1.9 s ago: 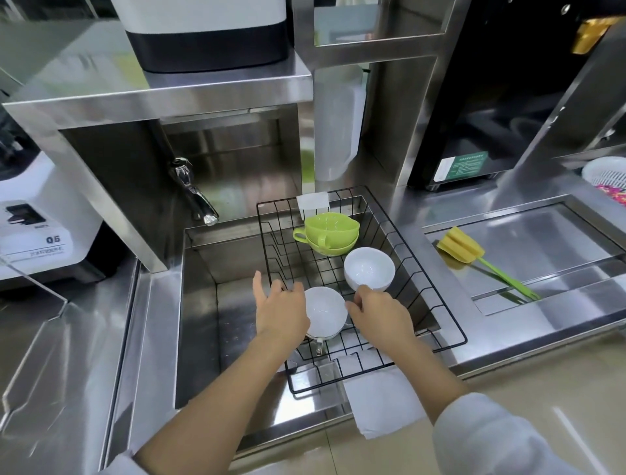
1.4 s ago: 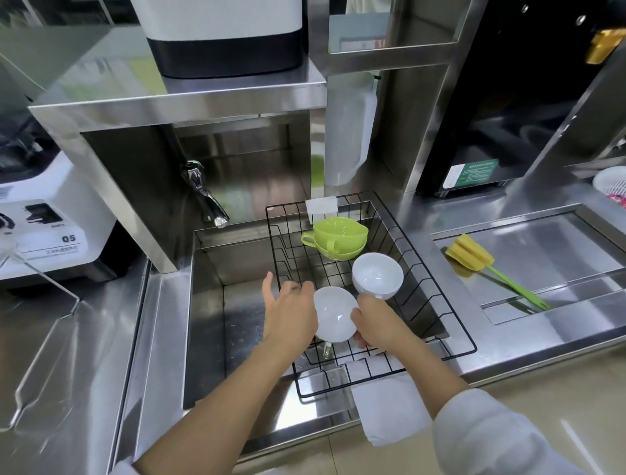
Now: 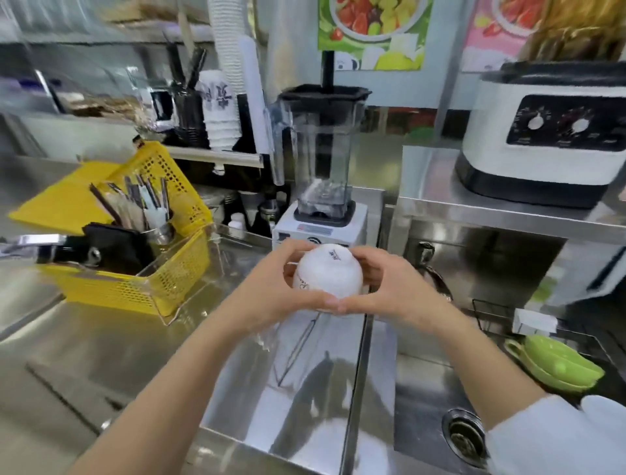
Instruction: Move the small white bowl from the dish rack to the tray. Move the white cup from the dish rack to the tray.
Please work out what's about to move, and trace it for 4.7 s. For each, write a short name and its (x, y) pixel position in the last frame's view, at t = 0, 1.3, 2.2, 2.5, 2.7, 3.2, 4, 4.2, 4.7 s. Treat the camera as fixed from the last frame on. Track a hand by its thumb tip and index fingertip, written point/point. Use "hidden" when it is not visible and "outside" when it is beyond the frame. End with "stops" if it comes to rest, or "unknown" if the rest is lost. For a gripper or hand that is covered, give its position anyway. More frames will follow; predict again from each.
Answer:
small white bowl with printed base: (329, 274) (210, 248) hidden hidden hidden hidden hidden (212, 252) (212, 252)
white cup: (606, 413) (606, 413) (606, 413) (606, 413) (613, 416) (610, 427) (525, 330) (467, 295) (293, 253)
left hand: (341, 305)/(324, 250) (214, 251)/(208, 223) (566, 364)/(546, 330) (585, 392)/(567, 377) (597, 411)/(572, 400) (576, 427)/(580, 421) (519, 326)/(501, 330) (474, 300)/(440, 292) (310, 288)/(295, 230)
right hand: (329, 312)/(332, 254) (203, 263)/(231, 221) (552, 359)/(585, 328) (601, 415)/outside (594, 415)/(615, 395) (620, 405)/outside (525, 322)/(518, 313) (464, 307)/(472, 276) (292, 288)/(296, 232)

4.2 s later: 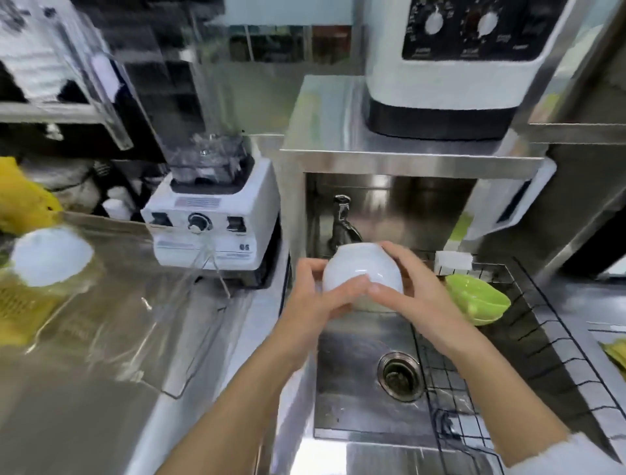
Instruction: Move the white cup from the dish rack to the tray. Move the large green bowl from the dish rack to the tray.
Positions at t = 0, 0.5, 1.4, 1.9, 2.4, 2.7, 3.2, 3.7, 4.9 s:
white cup: (362, 275) (138, 261) (128, 252) stops
large green bowl with handle: (477, 296) (477, 296) (477, 296) (477, 296) (477, 296) (477, 296) (474, 294) (495, 276) (224, 255)
left hand: (369, 282)/(341, 268) (152, 306)/(116, 224) (129, 279)/(110, 233) (236, 244)/(231, 204) (448, 300)/(430, 267) (469, 285)/(445, 288) (461, 290)/(446, 291) (467, 282)/(468, 274) (188, 257)/(222, 242)
right hand: (360, 290)/(372, 246) (127, 310)/(129, 224) (115, 283)/(119, 216) (223, 261)/(232, 203) (444, 308)/(467, 267) (500, 307)/(509, 305) (498, 304)/(495, 309) (517, 294)/(518, 280) (234, 313)/(240, 228)

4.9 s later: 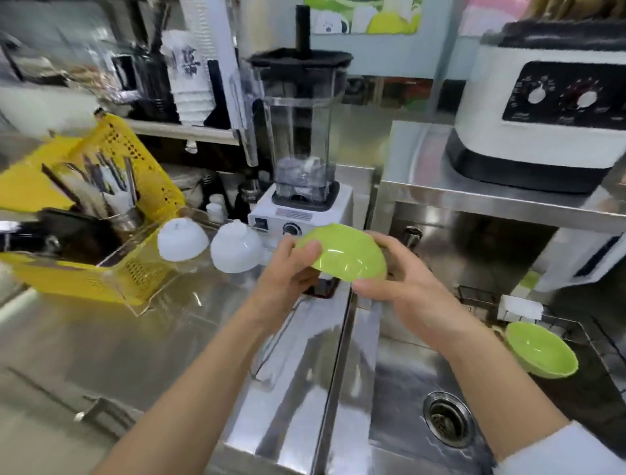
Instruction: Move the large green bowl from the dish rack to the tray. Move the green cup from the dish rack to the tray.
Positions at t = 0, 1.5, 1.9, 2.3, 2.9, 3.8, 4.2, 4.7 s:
large green bowl with handle: (342, 254) (228, 286) (228, 289) (229, 290) (231, 299) stops
green cup: (540, 350) (540, 350) (540, 350) (540, 350) (540, 350) (540, 346) (523, 351) (559, 351)
left hand: (332, 248)/(326, 246) (214, 319)/(229, 262) (214, 323)/(224, 257) (215, 322)/(226, 264) (236, 250)/(226, 199) (546, 342)/(523, 336) (515, 357)/(519, 355) (569, 324)/(562, 339)
right hand: (351, 298)/(352, 237) (213, 323)/(232, 252) (209, 323)/(230, 254) (210, 325)/(232, 258) (243, 293)/(280, 234) (555, 357)/(577, 350) (568, 367)/(560, 367) (587, 371)/(586, 339)

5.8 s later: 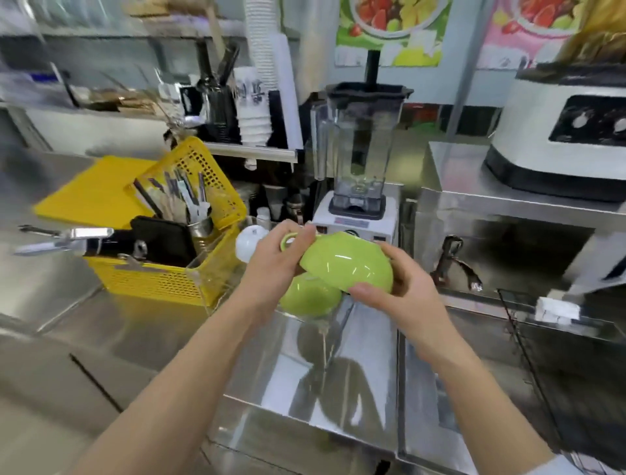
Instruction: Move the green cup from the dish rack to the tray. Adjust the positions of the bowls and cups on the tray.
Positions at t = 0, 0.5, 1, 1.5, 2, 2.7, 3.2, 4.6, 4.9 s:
small white bowl with printed base: (251, 242) (251, 242) (251, 242) (251, 242) (251, 242) (251, 242) (251, 242) (259, 239) (263, 234)
green cup: (346, 262) (251, 243) (226, 252) (235, 256) (239, 265) (238, 264) (245, 269) stops
left hand: (313, 222)/(313, 244) (230, 209)/(230, 227) (220, 226)/(210, 241) (231, 233)/(225, 247) (235, 243)/(226, 254) (226, 233)/(230, 228) (259, 218)/(245, 216) (252, 238)/(262, 213) (262, 236)/(259, 217)
right hand: (350, 295)/(360, 242) (243, 276)/(261, 215) (214, 273)/(245, 229) (216, 277)/(252, 231) (232, 292)/(249, 236) (231, 262)/(253, 222) (280, 222)/(278, 211) (270, 225)/(269, 227) (272, 230)/(276, 231)

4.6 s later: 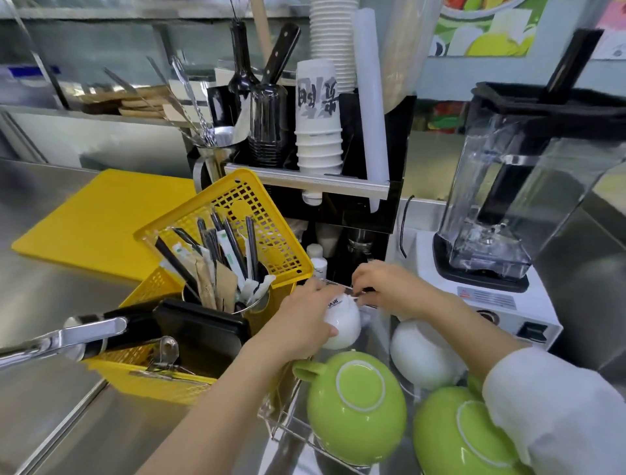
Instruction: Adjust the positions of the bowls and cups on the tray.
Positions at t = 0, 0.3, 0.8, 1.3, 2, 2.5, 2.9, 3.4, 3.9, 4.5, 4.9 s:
white cup: (425, 354) (425, 354) (425, 354) (425, 348) (432, 358) (433, 358) (428, 358) (428, 345) (426, 344) (415, 339) (415, 339)
large green bowl with handle: (465, 436) (465, 436) (465, 436) (465, 436) (465, 436) (465, 436) (465, 436) (465, 436) (465, 436) (465, 436) (485, 448)
left hand: (338, 326)/(345, 281) (354, 324)/(342, 288) (359, 318)/(349, 282) (446, 356)/(403, 314) (437, 375)/(424, 316) (458, 388)/(426, 323) (444, 384)/(406, 323) (437, 372)/(418, 306) (423, 354)/(417, 323) outside/(470, 421) outside/(484, 398)
right hand: (356, 298)/(352, 297) (363, 308)/(366, 306) (392, 309)/(382, 293) (440, 358)/(420, 311) (459, 308)/(419, 288) (431, 312)/(420, 315) (432, 319)/(428, 322) (457, 330)/(460, 330) (454, 346)/(455, 347) (522, 385)/(485, 377) (506, 401)/(476, 374)

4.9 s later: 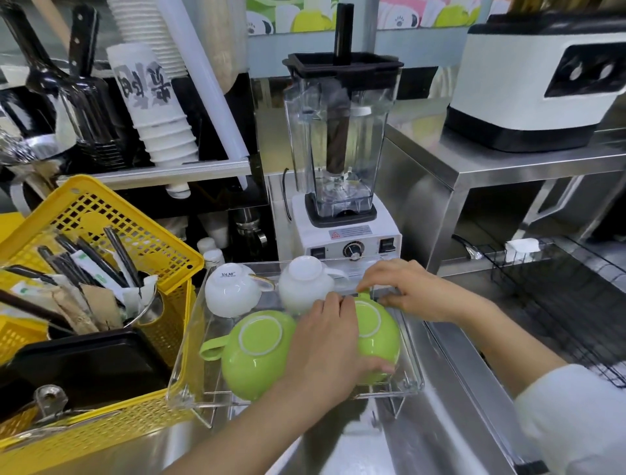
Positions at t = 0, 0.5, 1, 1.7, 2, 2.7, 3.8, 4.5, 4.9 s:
large green bowl with handle: (370, 338) (357, 340) (354, 344) (352, 347) (342, 348) (337, 350) stops
green cup: (258, 354) (258, 354) (258, 354) (258, 354) (258, 354) (227, 365) (204, 343) (202, 352) (188, 357)
left hand: (398, 363)/(358, 302) (348, 367)/(359, 289) (374, 374)/(361, 293) (365, 379)/(359, 296) (310, 330)/(257, 284) (259, 386)/(274, 311) (264, 381)/(244, 314) (252, 382)/(256, 327) (267, 388)/(230, 306)
right hand: (376, 300)/(353, 290) (377, 314)/(370, 307) (380, 328)/(371, 314) (380, 351)/(376, 332) (371, 324)/(368, 313) (335, 313)/(328, 308) (307, 294)/(301, 297) (258, 273)/(241, 277) (255, 303)/(254, 296)

